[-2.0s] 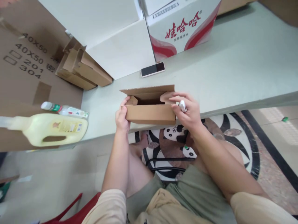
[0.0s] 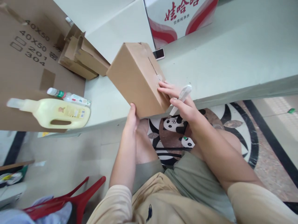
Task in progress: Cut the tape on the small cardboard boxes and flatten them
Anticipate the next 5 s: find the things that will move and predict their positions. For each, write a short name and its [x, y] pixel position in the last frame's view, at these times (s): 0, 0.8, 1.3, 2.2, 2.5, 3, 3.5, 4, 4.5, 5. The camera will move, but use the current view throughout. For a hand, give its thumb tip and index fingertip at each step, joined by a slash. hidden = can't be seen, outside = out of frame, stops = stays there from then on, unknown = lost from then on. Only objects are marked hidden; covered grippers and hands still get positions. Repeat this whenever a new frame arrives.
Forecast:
small brown cardboard box: [139, 80] [164, 86] [170, 89] [165, 88] [165, 88] [164, 88] [171, 88] [173, 89] [172, 88] [179, 91]
white utility knife: [182, 98] [188, 97] [198, 84] [184, 88] [190, 88] [180, 99] [194, 79] [171, 84] [173, 85] [200, 71]
left hand: [131, 102]/[140, 98] [154, 81]/[153, 74] [158, 86]/[159, 78] [158, 92]/[159, 82] [158, 92]/[159, 82] [158, 93]/[158, 82] [159, 92]/[160, 82] [172, 96]/[170, 84] [171, 94]/[170, 82] [168, 95]/[166, 84]
right hand: [169, 101]/[157, 90] [177, 98]/[168, 99] [199, 69]/[186, 74] [178, 83]/[176, 80] [181, 84]/[176, 84] [178, 97]/[176, 102] [221, 64]/[194, 70] [177, 85]/[171, 80] [178, 85]/[172, 81] [189, 82]/[181, 74]

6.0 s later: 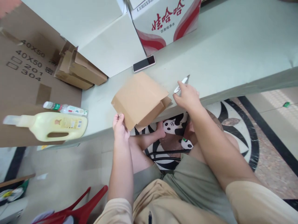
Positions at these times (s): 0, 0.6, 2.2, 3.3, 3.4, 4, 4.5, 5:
small brown cardboard box: [141, 101] [138, 100] hidden [151, 105] [157, 81] outside outside outside
left hand: [123, 112]/[121, 114] [122, 119]/[120, 111] unknown
right hand: [175, 94]/[177, 83] [152, 109]/[152, 103] [168, 82]/[168, 84] [164, 95]/[165, 97] [177, 82]/[177, 86] [242, 49]/[248, 56] [192, 48]/[195, 49] [183, 85]/[179, 81]

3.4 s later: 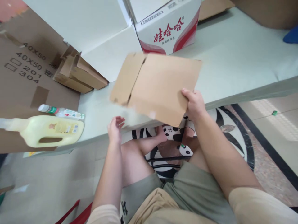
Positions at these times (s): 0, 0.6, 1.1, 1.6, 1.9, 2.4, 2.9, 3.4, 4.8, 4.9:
small brown cardboard box: [157, 87] [273, 18] [213, 16] stops
small brown cardboard box: [90, 73] [90, 73] [90, 73] [90, 73] [90, 73] [90, 73] [90, 73] [97, 74] [143, 101] [142, 101]
white utility knife: [178, 94] [178, 94] [178, 94] [178, 94] [176, 97] [183, 97] [125, 77] [85, 85] [164, 112] [165, 113]
left hand: [115, 116]/[121, 117] [141, 109]/[141, 105] [140, 110]/[140, 105] [142, 110]/[141, 106] [142, 110]/[142, 107] [115, 103]/[119, 106] [105, 105]/[107, 106] [102, 107]/[103, 108] [106, 111]/[121, 111] [109, 112]/[121, 113]
right hand: [180, 90]/[179, 93] [236, 63]/[242, 69] [191, 59]/[194, 60] [183, 92]/[178, 89] [181, 94]/[180, 93] [182, 94]/[183, 95] [119, 77]/[123, 78] [82, 91]/[92, 87] [161, 103]/[155, 90] [159, 104]/[154, 94]

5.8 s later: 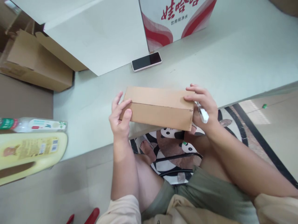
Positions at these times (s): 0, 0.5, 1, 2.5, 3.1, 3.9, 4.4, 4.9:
small brown cardboard box: [158, 108] [140, 87] [154, 81] [150, 96] [154, 95] stops
white utility knife: [202, 112] [181, 115] [176, 123] hidden [199, 144] [203, 143] [206, 143] [203, 145]
left hand: [131, 111]/[129, 99] [107, 104]/[107, 99] [131, 103]/[138, 107] [138, 117]/[144, 102] [145, 116]/[150, 100] [145, 114]/[151, 99] stops
right hand: [191, 103]/[183, 101] [183, 110]/[172, 98] [177, 115]/[164, 98] unknown

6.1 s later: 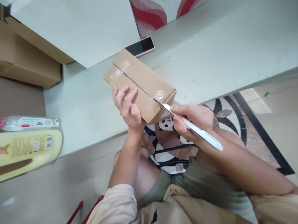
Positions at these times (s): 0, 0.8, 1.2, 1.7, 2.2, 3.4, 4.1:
small brown cardboard box: [140, 86] [141, 86] [140, 87] [167, 101] [146, 87] [145, 81] [150, 82]
white utility knife: [192, 127] [216, 120] [230, 116] [221, 108] [200, 93] [188, 80] [188, 80]
left hand: [131, 108]/[137, 91] [132, 108]/[137, 92] [133, 109]/[138, 93] [170, 128]/[170, 105] [128, 109]/[136, 96] [122, 103]/[118, 92] [118, 101]/[121, 96]

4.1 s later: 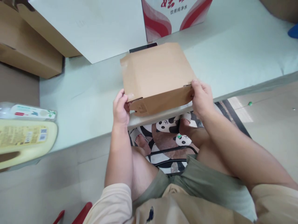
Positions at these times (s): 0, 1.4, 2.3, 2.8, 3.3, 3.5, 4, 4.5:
small brown cardboard box: [158, 78] [141, 77] [171, 74] [159, 77] [156, 91] [159, 85] [138, 96] [136, 102]
left hand: [127, 93]/[129, 90] [124, 93]/[117, 90] [137, 100]/[133, 86] [107, 93]/[114, 85] [108, 96]/[113, 91] [114, 92]/[107, 88] [97, 90]/[123, 86] [102, 97]/[110, 91]
right hand: [192, 79]/[184, 87] [188, 86]/[189, 74] [190, 82]/[193, 74] [190, 85]/[198, 71] [190, 88]/[193, 75] [188, 88]/[195, 73] [174, 102]/[168, 86] [162, 117]/[156, 103]

